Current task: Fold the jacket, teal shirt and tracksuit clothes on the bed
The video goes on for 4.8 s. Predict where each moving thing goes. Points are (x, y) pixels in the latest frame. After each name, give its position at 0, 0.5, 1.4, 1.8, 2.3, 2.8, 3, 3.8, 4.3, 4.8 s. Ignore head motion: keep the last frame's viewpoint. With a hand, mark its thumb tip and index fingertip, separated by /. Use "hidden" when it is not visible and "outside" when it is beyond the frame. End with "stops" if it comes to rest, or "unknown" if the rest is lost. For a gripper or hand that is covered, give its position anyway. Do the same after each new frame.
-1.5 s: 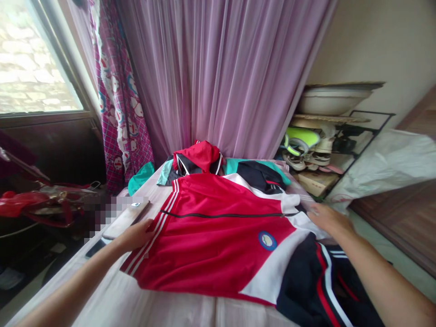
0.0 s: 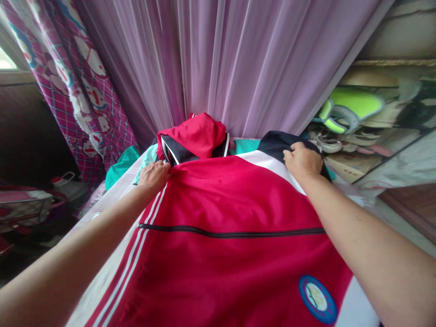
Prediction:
red, white and navy track jacket: (252, 245) (253, 255) (262, 261) (265, 259) (268, 263) (268, 266) (271, 270) (272, 299) outside outside
left hand: (172, 174)/(169, 173) (174, 226)/(177, 205) (170, 250)/(172, 225) (170, 248)/(173, 224) (170, 249)/(174, 225) (171, 248)/(174, 225) (172, 250)/(175, 225) outside/(191, 317) outside outside
right hand: (286, 154)/(292, 151) (263, 209)/(262, 189) (415, 301)/(405, 295) (424, 321)/(412, 313) (408, 315)/(414, 315) outside (427, 315)/(398, 285) outside outside outside

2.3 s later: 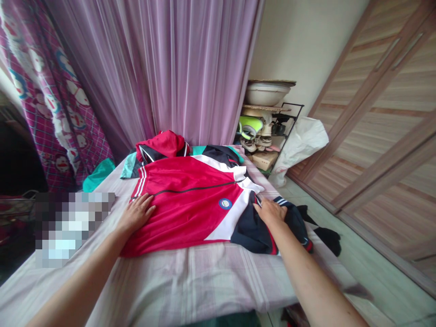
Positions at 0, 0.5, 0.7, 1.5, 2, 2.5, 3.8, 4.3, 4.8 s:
red, white and navy track jacket: (206, 200) (206, 201) (206, 201) (202, 202) (201, 205) (206, 207) (203, 205) (204, 204) (198, 190)
left hand: (152, 206)/(153, 197) (153, 206)/(153, 197) (154, 207)/(154, 196) (166, 224)/(167, 224) (140, 257)/(144, 249) (134, 256)/(138, 258) (136, 179)/(135, 175) (146, 162)/(145, 165) unknown
right hand: (254, 202)/(259, 204) (267, 205)/(267, 205) (252, 194)/(250, 192) (225, 237)/(223, 233) (230, 242)/(232, 244) (234, 245)/(240, 252) (233, 168)/(235, 165) (224, 154)/(226, 153) (214, 161)/(219, 154)

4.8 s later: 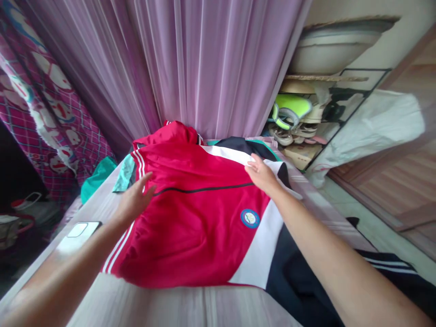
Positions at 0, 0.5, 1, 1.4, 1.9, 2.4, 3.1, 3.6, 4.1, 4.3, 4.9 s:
red, white and navy track jacket: (218, 208) (215, 211) (218, 212) (218, 211) (220, 213) (223, 215) (224, 215) (223, 215) (224, 217) (219, 216) (215, 216)
right hand: (242, 168)/(248, 155) (267, 215)/(269, 204) (293, 200)/(296, 193) (280, 189)/(283, 187) (292, 190)/(293, 191) (300, 192)/(300, 192) (297, 197)/(296, 196) (289, 190)/(288, 182) (236, 210)/(232, 198) (234, 181)/(230, 174) (218, 149)/(219, 150)

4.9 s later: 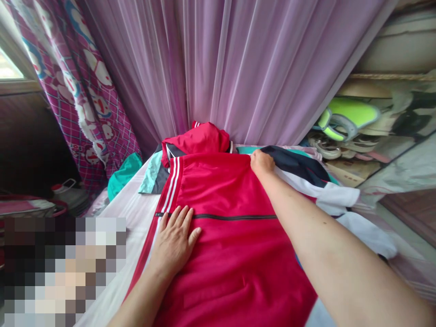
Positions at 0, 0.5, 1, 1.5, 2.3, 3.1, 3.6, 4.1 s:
red, white and navy track jacket: (247, 238) (245, 243) (264, 249) (276, 265) (280, 267) (266, 243) (262, 240) (261, 239)
left hand: (199, 228)/(194, 209) (199, 226)/(194, 208) (199, 249)/(199, 237) outside/(204, 311) (189, 294)/(195, 274) (181, 205)/(181, 202) (203, 190)/(200, 189) (203, 192)/(202, 185)
right hand: (252, 157)/(252, 157) (248, 207)/(243, 193) (346, 321)/(327, 297) outside (277, 304)/(265, 279) (270, 296)/(266, 262) stops

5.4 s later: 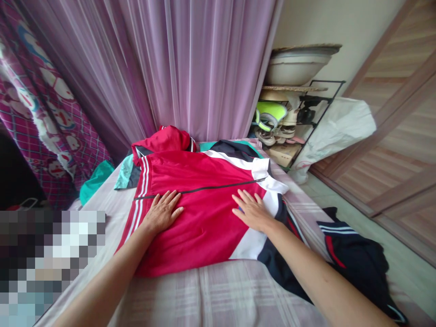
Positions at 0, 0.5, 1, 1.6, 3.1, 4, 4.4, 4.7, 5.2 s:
red, white and navy track jacket: (215, 203) (215, 205) (215, 206) (219, 209) stops
left hand: (181, 208)/(180, 195) (179, 220)/(181, 216) (169, 249)/(172, 231) (125, 249)/(120, 252) (128, 259)/(137, 250) (133, 260)/(141, 250) stops
right hand: (236, 204)/(235, 190) (229, 237)/(223, 218) (237, 244)/(231, 227) (249, 243)/(240, 236) (252, 240)/(243, 235) (318, 232)/(311, 229) (313, 235)/(301, 226) (307, 233)/(301, 226) (310, 241)/(316, 233)

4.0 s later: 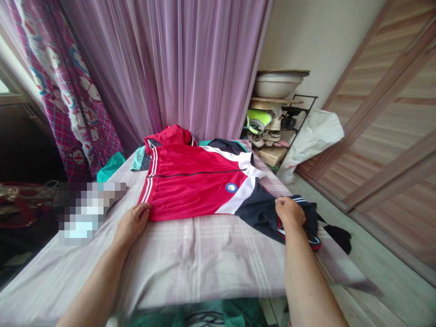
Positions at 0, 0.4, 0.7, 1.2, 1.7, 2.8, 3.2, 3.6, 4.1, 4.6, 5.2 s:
left hand: (148, 210)/(152, 208) (149, 210)/(152, 208) (148, 210)/(152, 208) (149, 210)/(152, 208) (149, 210)/(152, 208) (150, 210)/(152, 208) (155, 211)/(156, 208) (172, 219)/(173, 214) (167, 217)/(167, 216) (163, 216)/(164, 218) (166, 218)/(162, 225)
right hand: (279, 199)/(277, 201) (277, 203)/(271, 199) (272, 200)/(270, 198) (275, 208)/(282, 205) (271, 192)/(272, 191) (265, 179)/(267, 180) (230, 191)/(232, 182) (224, 208)/(222, 207) (229, 211)/(228, 215) stops

